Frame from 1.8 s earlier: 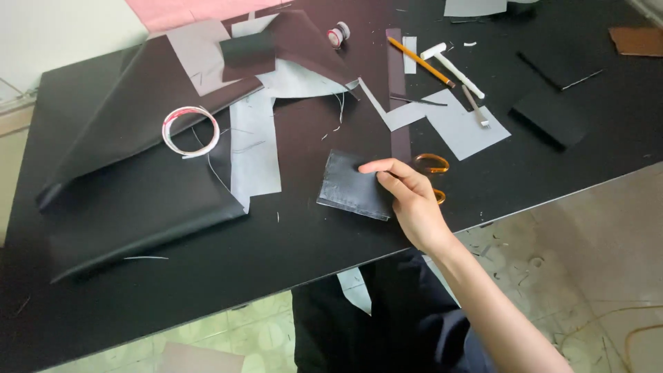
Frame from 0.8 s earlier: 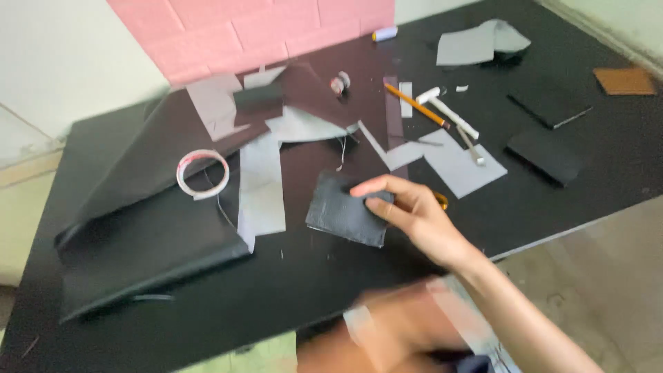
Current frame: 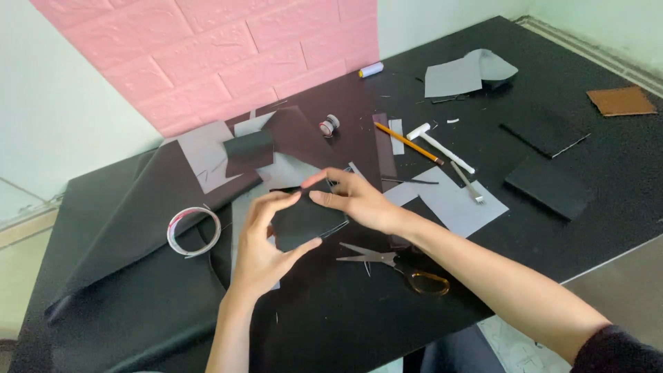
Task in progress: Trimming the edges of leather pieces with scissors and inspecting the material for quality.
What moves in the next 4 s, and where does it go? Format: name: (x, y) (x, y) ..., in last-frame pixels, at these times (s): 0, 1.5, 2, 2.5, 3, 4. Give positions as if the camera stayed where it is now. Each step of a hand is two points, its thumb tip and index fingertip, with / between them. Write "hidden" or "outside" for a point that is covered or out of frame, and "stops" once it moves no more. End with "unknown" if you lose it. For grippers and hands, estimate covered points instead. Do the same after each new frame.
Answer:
black stitched leather wallet with gray inner strip: (308, 219) (44, 275) (78, 261) (98, 249) (136, 230) (253, 217)
sewing needle with black thread: hidden hidden hidden (245, 204) (360, 152) hidden
left hand: (320, 239)/(298, 196) (18, 284)/(55, 286) (53, 268)/(76, 273) (72, 254)/(85, 263) (115, 225)/(115, 228) (238, 204)/(239, 203)
right hand: (310, 190)/(301, 187) (350, 179)/(347, 166) (232, 252)/(245, 235) (249, 201)/(247, 199) (366, 149)/(361, 145) (441, 132)/(431, 117)

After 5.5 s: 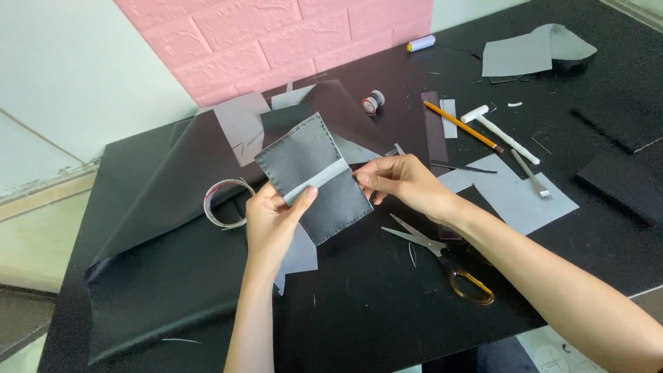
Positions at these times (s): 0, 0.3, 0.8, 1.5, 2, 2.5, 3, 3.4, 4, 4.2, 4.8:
black stitched leather wallet with gray inner strip: (315, 179) (317, 181) (316, 181) (343, 199) (334, 186) (334, 205) (333, 207) (340, 212) (349, 185) (351, 193) (320, 187)
left hand: (322, 183)/(307, 189) (321, 182)/(308, 188) (312, 188)/(305, 180) (337, 207)/(327, 171) (333, 202)/(312, 162) (354, 204)/(347, 202) (358, 200)/(349, 217) (303, 184)/(321, 222) (366, 213)/(315, 156) (383, 221)/(323, 160) (278, 179)/(305, 183)
right hand: (358, 176)/(351, 182) (358, 184)/(351, 183) (357, 182)/(354, 185) (362, 165)/(355, 174) (360, 187)/(356, 168) (351, 204)/(345, 184) (352, 200)/(348, 182) (358, 184)/(354, 178) (370, 160)/(370, 166) (369, 168)/(372, 175) (375, 193)/(329, 185)

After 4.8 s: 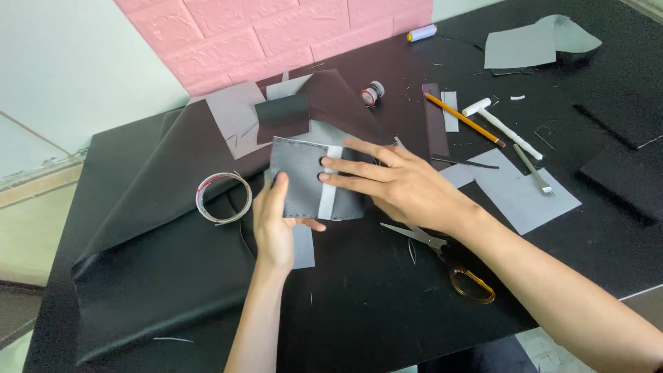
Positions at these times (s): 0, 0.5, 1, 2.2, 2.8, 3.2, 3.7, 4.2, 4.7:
black stitched leather wallet with gray inner strip: (319, 181) (325, 181) (329, 178) (333, 210) (333, 208) (324, 211) (338, 214) stops
left hand: (275, 172)/(303, 177) (293, 177)/(299, 167) (302, 184)/(300, 168) (314, 174)/(345, 151) (311, 168)/(335, 157) (274, 172)/(326, 147) (297, 177)/(311, 151) (294, 179)/(319, 155) (298, 178)/(318, 153)
right hand: (376, 187)/(329, 179) (361, 188)/(356, 191) (359, 181)/(355, 184) (358, 201)/(330, 192) (342, 212)/(327, 186) (334, 231)/(315, 190) (341, 224)/(330, 181) (336, 235)/(330, 184) (339, 233)/(334, 183)

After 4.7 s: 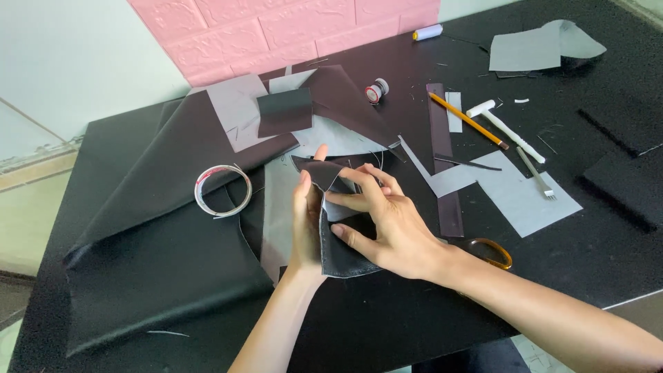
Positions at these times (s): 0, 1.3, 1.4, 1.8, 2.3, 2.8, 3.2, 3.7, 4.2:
black stitched leather wallet with gray inner strip: (340, 214) (303, 176) (313, 173) (349, 184) (347, 185) (339, 182) (331, 170) (321, 173) (322, 174)
left hand: (301, 173)/(321, 148) (303, 178)/(292, 163) (305, 173)/(307, 155) (331, 184)/(363, 180) (337, 180)/(352, 180) (343, 171)/(346, 187) (277, 169)/(332, 149) (300, 172)/(317, 144) (317, 177)/(317, 142)
right hand: (342, 230)/(339, 178) (348, 200)/(344, 195) (350, 191)/(349, 184) (364, 165)/(362, 150) (362, 168)/(369, 161) (364, 163)/(359, 165) (360, 182)/(355, 177) (358, 189)/(351, 189) (358, 181)/(357, 141)

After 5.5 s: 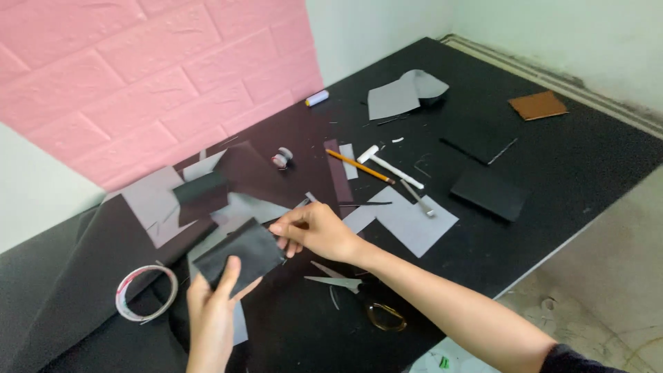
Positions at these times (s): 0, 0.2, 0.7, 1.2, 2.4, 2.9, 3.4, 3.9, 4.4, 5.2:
black stitched leather wallet with gray inner strip: (238, 258) (227, 258) (216, 260) (206, 261) (206, 261) (214, 263) (233, 260) (262, 254) (231, 289) (263, 298)
black leather wallet with orange emblem: (489, 193) (489, 193) (489, 193) (489, 193) (477, 203) (484, 167) (474, 185) stops
left hand: (232, 257)/(234, 242) (219, 255)/(218, 240) (209, 256)/(194, 243) (195, 258)/(195, 251) (195, 254)/(195, 254) (197, 261)/(201, 251) (188, 255)/(226, 248) (250, 268)/(254, 252) (206, 271)/(207, 276) (252, 280)/(246, 269)
right hand: (272, 227)/(267, 234) (280, 213)/(275, 217) (478, 161)/(473, 152) (516, 145)/(527, 121) (530, 198)/(493, 190) (506, 194)/(492, 170) (296, 235)/(281, 217) (280, 237)/(292, 249) (284, 281)/(274, 280) (425, 160)/(422, 160)

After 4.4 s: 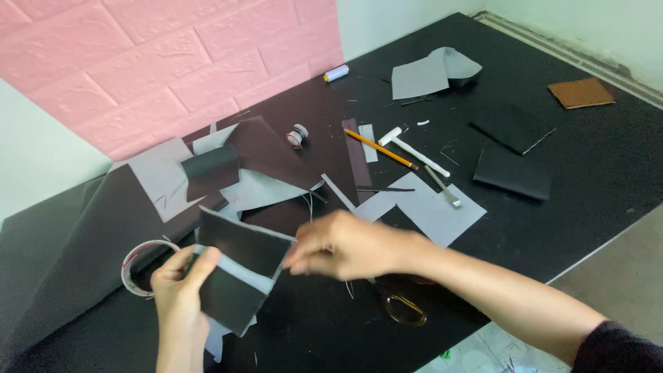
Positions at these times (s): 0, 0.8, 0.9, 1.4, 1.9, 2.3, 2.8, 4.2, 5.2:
black stitched leather wallet with gray inner strip: (240, 270) (273, 281) (280, 297) stops
sewing needle with black thread: (450, 157) (449, 158) (450, 159) (270, 224) (260, 258) (253, 254) (223, 251) (218, 245) (221, 244)
left hand: (215, 250)/(215, 256) (262, 262)/(256, 250) (264, 262)/(255, 249) (245, 254)/(254, 231) (267, 266)/(259, 257) (247, 249)/(247, 249) (175, 241)/(185, 236) (156, 243)/(165, 232) (161, 244)/(168, 234)
right hand: (299, 267)/(288, 264) (450, 146)/(447, 146) (450, 145)/(449, 148) (284, 222)/(281, 219) (265, 258)/(261, 259) (258, 264)/(255, 272) (256, 262)/(256, 269) (266, 246)/(265, 244) (273, 232)/(278, 248)

